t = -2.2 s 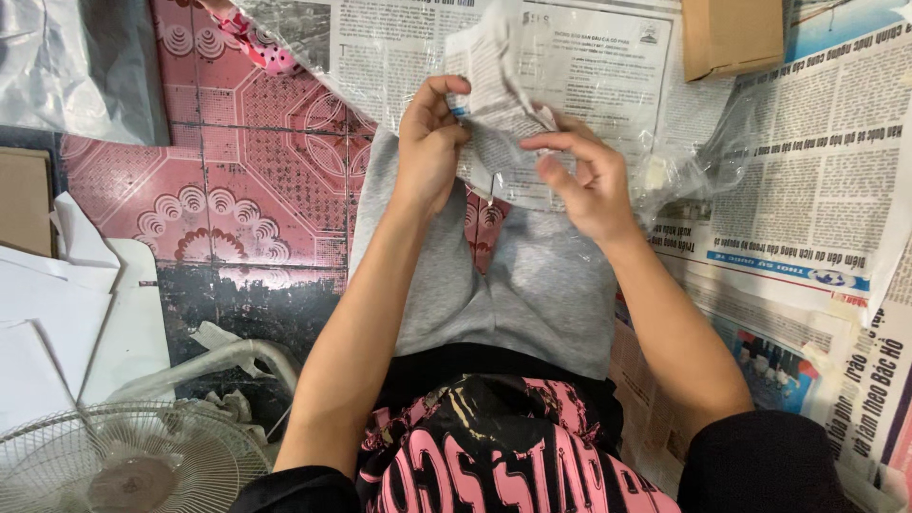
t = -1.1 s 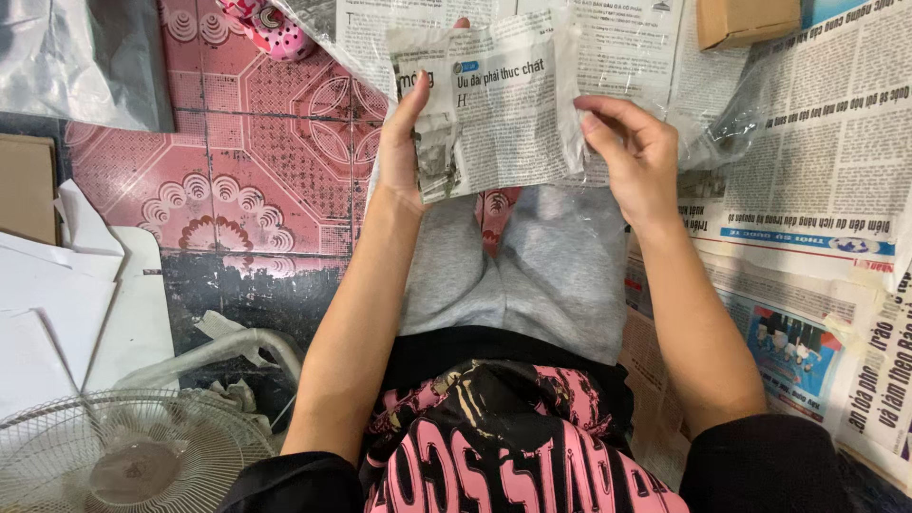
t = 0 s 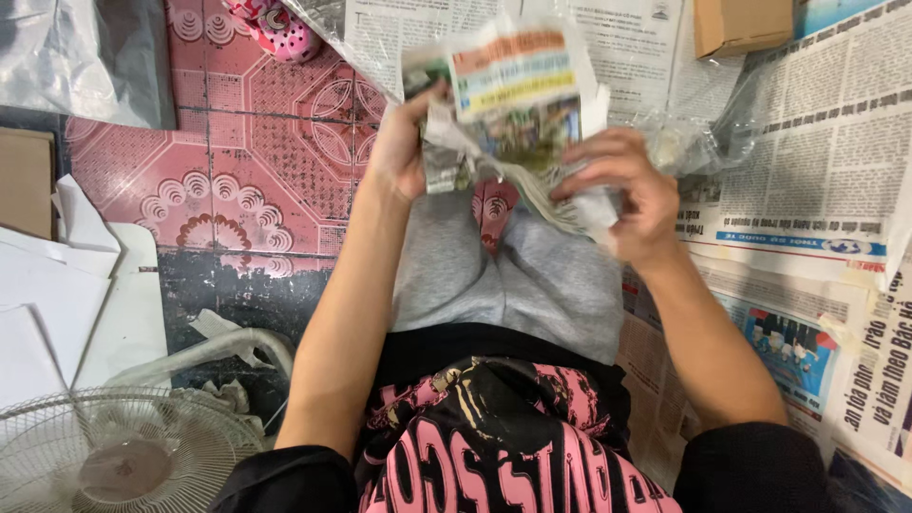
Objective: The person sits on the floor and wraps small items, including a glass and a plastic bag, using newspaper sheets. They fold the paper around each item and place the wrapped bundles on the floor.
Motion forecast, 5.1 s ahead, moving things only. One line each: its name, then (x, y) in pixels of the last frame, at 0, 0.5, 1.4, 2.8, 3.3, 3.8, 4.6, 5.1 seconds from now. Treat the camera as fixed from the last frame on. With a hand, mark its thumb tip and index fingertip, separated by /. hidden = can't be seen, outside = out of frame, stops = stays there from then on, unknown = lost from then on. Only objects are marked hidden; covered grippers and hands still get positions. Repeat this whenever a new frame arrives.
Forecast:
newspaper sheet with colorful photos and orange and yellow stripes: (510, 121) (480, 28) outside outside outside outside outside outside
newspaper sheet with light blue panel: hidden hidden hidden hidden hidden hidden (534, 8) (523, 53)
left hand: (433, 90)/(456, 78) (375, 54)/(324, 1) (464, 105)/(451, 60) (391, 130)/(383, 121) (424, 117)/(388, 110) (427, 128)/(373, 97) (402, 134)/(401, 58) (409, 118)/(419, 55)
right hand: (565, 192)/(578, 178) (628, 94)/(585, 85) (756, 1)/outside (612, 14)/outside unknown

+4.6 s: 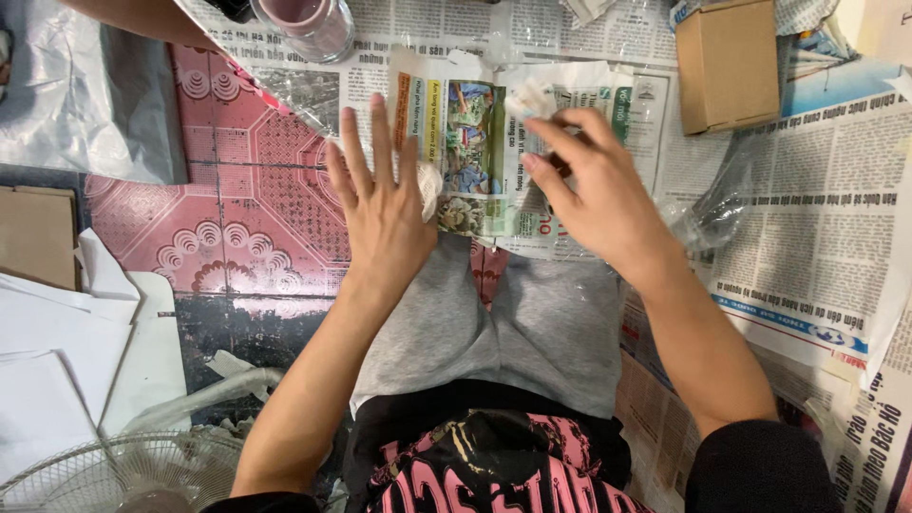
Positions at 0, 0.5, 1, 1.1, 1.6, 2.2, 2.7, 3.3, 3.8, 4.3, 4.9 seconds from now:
newspaper sheet with light blue panel: (532, 103) (520, 147) (519, 151) (517, 151) (518, 150) (513, 156) (521, 158) (460, 156) (534, 162) (536, 145) (516, 181)
left hand: (406, 208)/(405, 142) (412, 196)/(421, 141) (528, 237)/(483, 160) (527, 231)/(488, 160) (449, 177)/(432, 139) (440, 176)/(425, 148) (431, 172)/(417, 154) (438, 182)/(440, 160) (427, 172)/(431, 175) (409, 158)/(423, 165) (391, 161)/(405, 149)
right hand: (530, 163)/(529, 127) (539, 163)/(534, 123) (557, 164)/(560, 125) (554, 168)/(560, 129) (594, 175)/(588, 157) (584, 172)/(597, 151) (583, 180)/(585, 169) (482, 281)/(497, 196) (600, 193)/(630, 150) (605, 177)/(716, 130) (612, 130)/(617, 118)

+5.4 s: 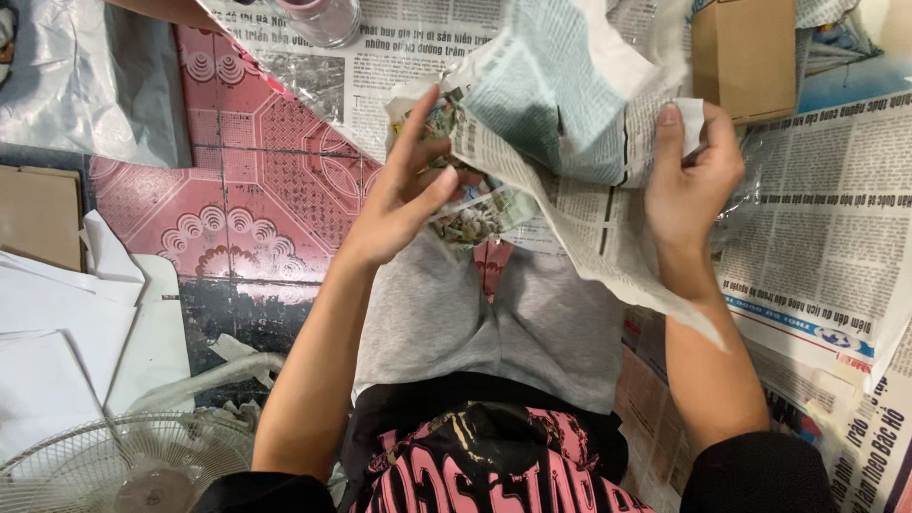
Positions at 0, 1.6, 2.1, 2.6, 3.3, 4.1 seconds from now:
newspaper sheet with light blue panel: (570, 135) (574, 162) (575, 179) (568, 175) (555, 208) (564, 101)
left hand: (453, 172)/(428, 91) (441, 203)/(471, 143) (446, 210)/(479, 157) (444, 208)/(468, 137) (427, 195)/(448, 122) (432, 180)/(439, 129)
right hand: (669, 117)/(670, 118) (743, 103)/(749, 100) (528, 26)/(538, 13) outside (600, 187)/(599, 175) (594, 180)/(593, 176)

